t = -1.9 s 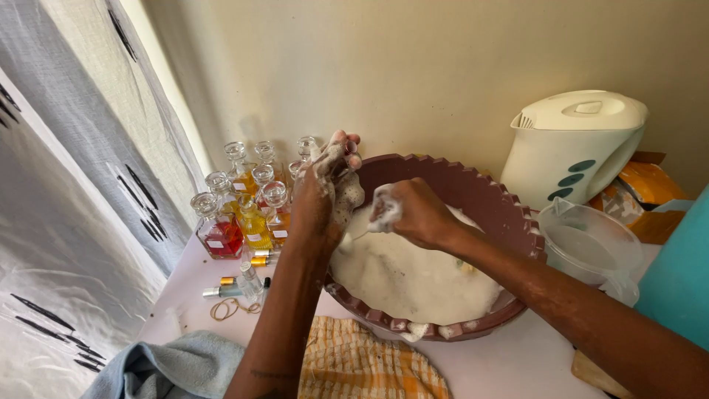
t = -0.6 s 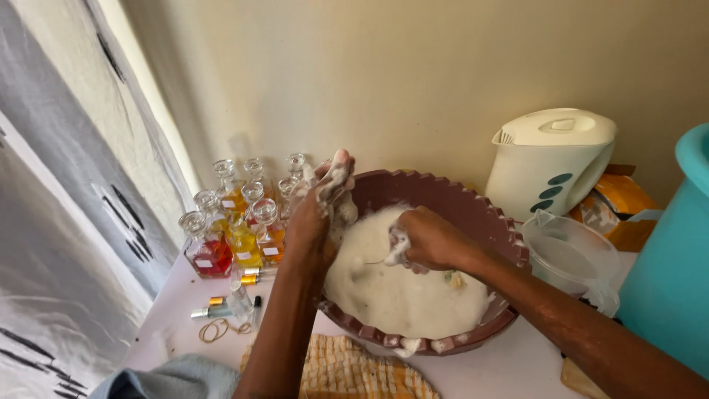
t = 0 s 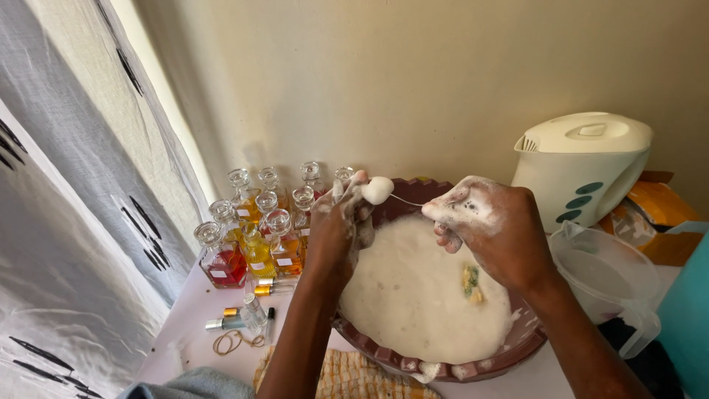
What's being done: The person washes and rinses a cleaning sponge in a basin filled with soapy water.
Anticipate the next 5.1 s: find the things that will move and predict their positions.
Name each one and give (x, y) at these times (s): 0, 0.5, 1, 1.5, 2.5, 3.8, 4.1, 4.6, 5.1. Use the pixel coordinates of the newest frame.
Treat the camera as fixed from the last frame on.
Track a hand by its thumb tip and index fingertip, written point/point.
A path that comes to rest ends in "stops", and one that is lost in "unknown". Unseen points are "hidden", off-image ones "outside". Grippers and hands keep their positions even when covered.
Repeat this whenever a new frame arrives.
small wire brush with white tip: (390, 195) (398, 204) (421, 207) (422, 209) (429, 204) hidden hidden hidden hidden
small clear glass vial: hidden (350, 197) (380, 199) (379, 203) (386, 208) hidden hidden hidden hidden
left hand: (355, 176)/(374, 182) (371, 178)/(387, 191) (404, 179)/(424, 194) (407, 184)/(429, 190) (410, 184)/(429, 200) (398, 199)/(380, 226) (419, 198)/(401, 247) (405, 212)/(387, 235) (397, 196)/(376, 229)
right hand: (432, 213)/(433, 212) (421, 214)/(409, 212) (433, 208)/(440, 233) (426, 211)/(433, 200) (434, 201)/(428, 209) (415, 225)/(417, 228) (423, 237)/(420, 252) (416, 241)/(425, 271) (414, 223)/(418, 228)

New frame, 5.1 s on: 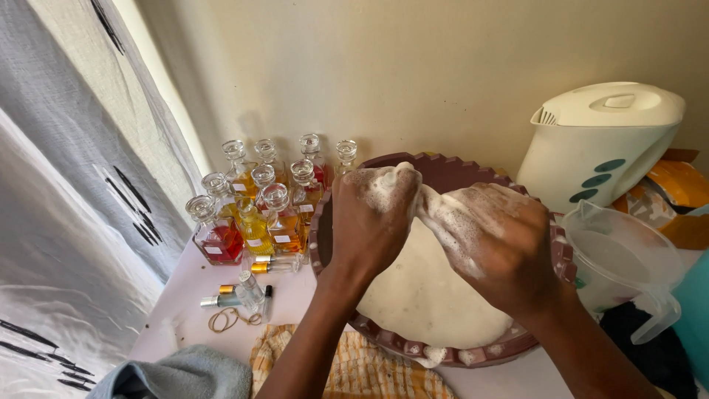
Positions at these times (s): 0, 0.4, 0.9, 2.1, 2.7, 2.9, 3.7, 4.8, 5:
left hand: (408, 174)/(384, 209) (420, 182)/(403, 216) (405, 145)/(382, 210) (414, 190)/(398, 210) (394, 175)/(386, 197) (394, 174)/(388, 192) (401, 156)/(389, 196) (402, 166)/(389, 202) (391, 155)/(377, 196)
right hand: (427, 204)/(431, 209) (439, 214)/(421, 236) (439, 199)/(431, 199) (443, 206)/(428, 207) (410, 194)/(415, 201) (408, 192)/(416, 212) (421, 177)/(426, 198) (422, 206)/(417, 190) (410, 184)/(413, 196)

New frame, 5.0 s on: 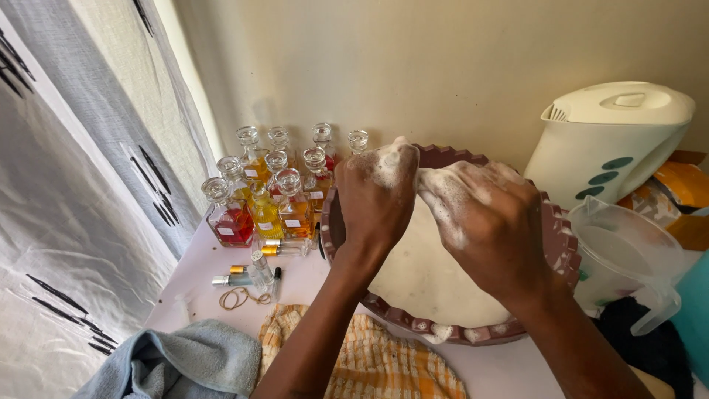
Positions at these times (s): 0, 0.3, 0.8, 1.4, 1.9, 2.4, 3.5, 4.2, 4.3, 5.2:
small wire brush with white tip: hidden hidden (428, 199) (434, 201) (438, 202) (466, 282) (430, 183) (437, 182) (432, 176) hidden
small clear glass vial: hidden hidden hidden hidden hidden hidden (376, 167) (399, 170) (388, 165) hidden
left hand: (408, 146)/(392, 186) (428, 166)/(416, 195) (415, 175)/(397, 193) (451, 158)/(406, 200) (395, 126)/(402, 182) (399, 148)/(412, 153) (407, 155)/(407, 175) (432, 157)/(447, 175) (411, 148)/(432, 166) (417, 161)/(388, 195)
right hand: (426, 175)/(429, 186) (449, 200)/(433, 224) (440, 200)/(434, 203) (451, 208)/(449, 219) (461, 212)/(460, 205) (482, 284)/(472, 269) (454, 194)/(453, 188) (448, 184)/(446, 172) (453, 180)/(459, 161) (434, 199)/(441, 194)

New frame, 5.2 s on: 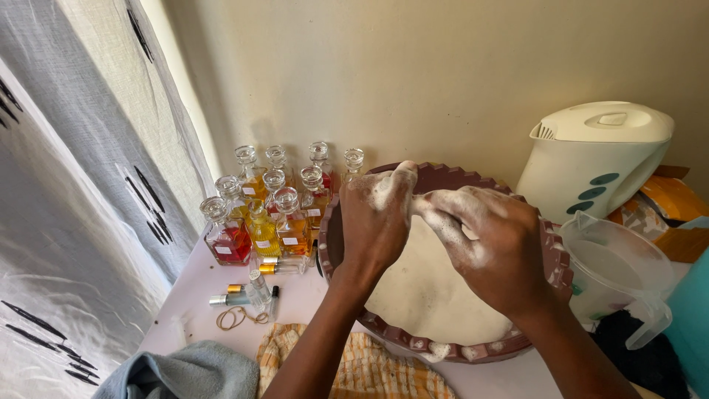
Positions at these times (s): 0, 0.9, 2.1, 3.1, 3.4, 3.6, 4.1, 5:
left hand: (405, 172)/(378, 204) (406, 182)/(402, 206) (412, 189)/(401, 209) (412, 186)/(402, 207) (412, 182)/(389, 216) (407, 190)/(388, 214) (420, 186)/(403, 224) (405, 182)/(377, 217)
right hand: (422, 208)/(428, 204) (430, 224)/(422, 218) (417, 212)/(418, 211) (422, 208)/(423, 208) (425, 230)/(400, 208) (415, 225)/(427, 209) (428, 218)/(428, 212) (412, 221)/(419, 221)

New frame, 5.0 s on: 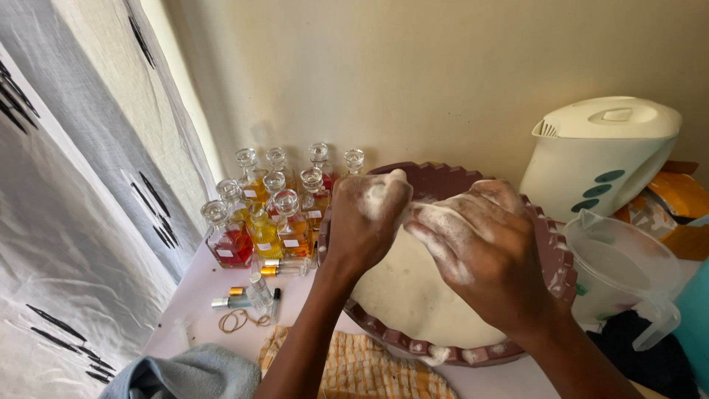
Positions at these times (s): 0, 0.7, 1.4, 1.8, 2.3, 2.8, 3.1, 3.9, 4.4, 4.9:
small wire brush with white tip: hidden hidden hidden hidden hidden hidden (426, 222) (441, 200) (448, 183) (460, 172)
small red bottle cap: hidden hidden hidden hidden hidden hidden (416, 215) (406, 193) (400, 181) (411, 185)
left hand: (404, 179)/(377, 214) (410, 188)/(389, 227) (411, 189)/(383, 226) (409, 189)/(392, 227) (411, 191)/(392, 229) (409, 190)/(380, 217) (422, 181)/(388, 216) (423, 188)/(433, 186) (418, 178)/(402, 208) (422, 180)/(425, 197)
right hand: (412, 217)/(419, 218) (417, 221)/(425, 224) (429, 237)/(413, 219) (422, 213)/(415, 216) (418, 220)/(416, 224) (427, 228)/(424, 217) (443, 228)/(439, 221) (459, 207)/(472, 237) (469, 194)/(467, 191) (476, 190)/(471, 194)

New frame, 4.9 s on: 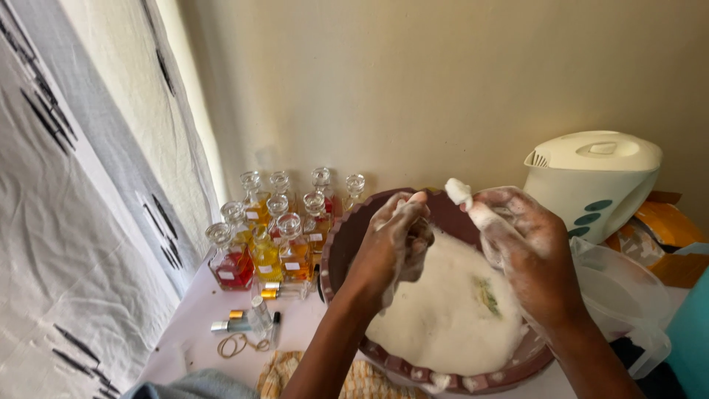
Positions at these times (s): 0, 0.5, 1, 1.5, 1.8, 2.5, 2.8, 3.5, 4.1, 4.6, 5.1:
small wire brush with white tip: (460, 194) (446, 190) (456, 236) hidden hidden hidden hidden hidden hidden hidden hidden
small red bottle cap: (413, 206) (423, 210) (413, 208) (404, 206) (399, 205) hidden hidden (406, 186) (405, 187) hidden hidden
small clear glass vial: hidden hidden hidden hidden hidden (385, 203) (378, 205) (365, 203) (370, 208) (393, 207) (384, 205)
yellow and green sponge: (484, 296) (484, 296) (484, 296) (465, 264) (457, 251) (437, 206) (448, 203) (434, 197) (423, 193) (425, 181) (419, 188)
left hand: (423, 201)/(426, 217) (412, 191)/(444, 212) (415, 207)/(424, 206) (410, 208)/(411, 216) (396, 194)/(406, 197) (420, 191)/(413, 190) (425, 195)/(414, 196) (411, 199)/(401, 190) (409, 206)/(406, 188) (419, 202)/(425, 184) (417, 207)/(424, 192)
right hand: (475, 211)/(471, 215) (462, 215)/(450, 194) (465, 242)/(452, 233) (482, 309)/(455, 271) (472, 271)/(457, 253) (425, 215)/(426, 186) (428, 207)/(423, 184) (471, 261)/(470, 249) (428, 185)/(434, 169) (436, 170)/(427, 174) (418, 172)/(414, 179)

